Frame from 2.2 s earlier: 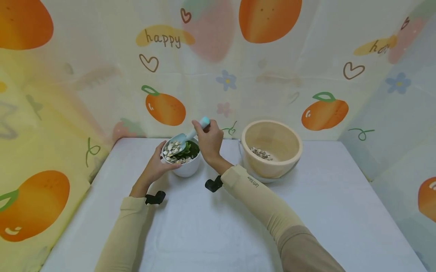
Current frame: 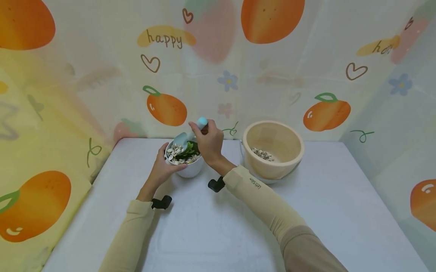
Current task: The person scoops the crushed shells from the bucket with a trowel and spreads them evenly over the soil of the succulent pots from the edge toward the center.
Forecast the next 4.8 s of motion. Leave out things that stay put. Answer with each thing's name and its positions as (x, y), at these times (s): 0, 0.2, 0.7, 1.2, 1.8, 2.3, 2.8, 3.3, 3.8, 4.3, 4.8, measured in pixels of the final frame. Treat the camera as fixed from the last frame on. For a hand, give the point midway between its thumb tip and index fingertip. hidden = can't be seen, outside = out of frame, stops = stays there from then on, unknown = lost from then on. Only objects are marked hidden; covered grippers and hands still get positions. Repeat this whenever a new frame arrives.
right hand: (191, 125) (191, 125) (192, 125) (196, 122) (201, 122) (201, 120) (199, 122) (195, 123) stops

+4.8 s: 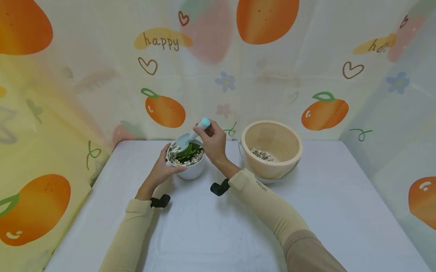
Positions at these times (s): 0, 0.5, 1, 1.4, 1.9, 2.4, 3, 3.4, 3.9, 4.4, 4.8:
light blue trowel: (192, 135) (193, 135) (192, 136) (192, 135) (191, 136) (192, 134) (200, 132) (202, 132) (213, 127) (221, 125) (226, 123)
right hand: (192, 125) (193, 125) (191, 128) (190, 126) (190, 128) (191, 126) (204, 120) (208, 119) (220, 112) (230, 110) (236, 108)

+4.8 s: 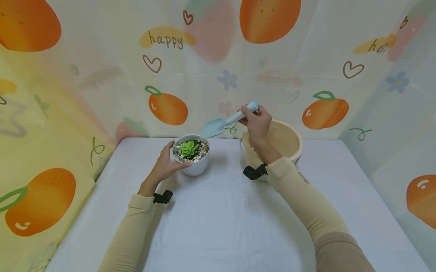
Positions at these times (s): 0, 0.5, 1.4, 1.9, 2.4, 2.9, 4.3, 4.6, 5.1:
light blue trowel: (228, 121) (234, 119) (253, 113) (266, 113) (277, 115) (284, 115) (275, 137) (274, 136) (264, 138)
left hand: (178, 151) (180, 146) (195, 132) (203, 129) (214, 131) (225, 136) (246, 145) stops
right hand: (238, 106) (244, 103) (266, 97) (280, 97) (291, 99) (295, 98) (270, 127) (269, 126) (259, 127)

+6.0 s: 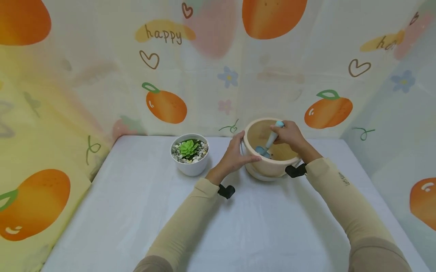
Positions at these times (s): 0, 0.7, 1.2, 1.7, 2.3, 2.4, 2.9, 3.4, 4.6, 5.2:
light blue trowel: (269, 141) (272, 140) (275, 140) (277, 139) (282, 136) (284, 136) (292, 131) (291, 133) stops
scoopful of crushed shells: hidden (258, 150) (259, 149) (260, 148) (263, 146) (264, 145) (271, 136) (270, 138) stops
right hand: (268, 130) (276, 125) (280, 123) (284, 121) (292, 118) (296, 117) (310, 113) (309, 116) stops

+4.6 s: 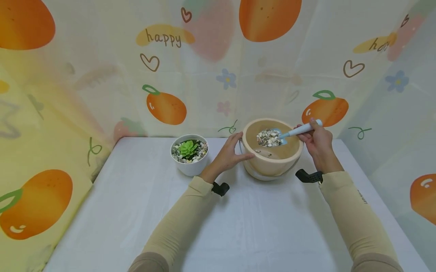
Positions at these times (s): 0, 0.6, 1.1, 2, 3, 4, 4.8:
light blue trowel: (288, 134) (286, 133) (281, 130) (264, 127) (235, 129) (214, 133) (210, 134)
scoopful of crushed shells: (268, 138) (265, 136) (260, 135) (243, 132) (216, 134) (197, 140) (193, 141)
left hand: (244, 143) (237, 141) (230, 140) (210, 138) (188, 139) (178, 146) (178, 150)
right hand: (305, 118) (304, 116) (300, 114) (280, 113) (251, 113) (229, 116) (221, 119)

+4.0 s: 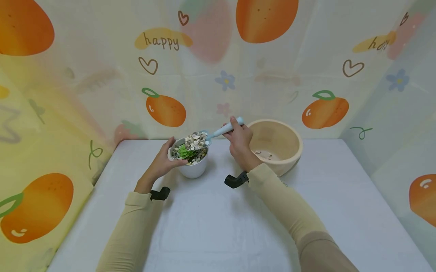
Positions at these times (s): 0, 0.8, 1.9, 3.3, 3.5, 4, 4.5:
light blue trowel: (213, 134) (209, 136) (208, 139) (204, 139) stops
scoopful of crushed shells: (196, 141) (192, 143) (190, 145) (187, 148) (186, 148) stops
left hand: (177, 148) (178, 152) (177, 153) (179, 157) stops
right hand: (227, 118) (220, 121) (219, 124) (212, 125) (210, 125) (206, 126) (206, 126)

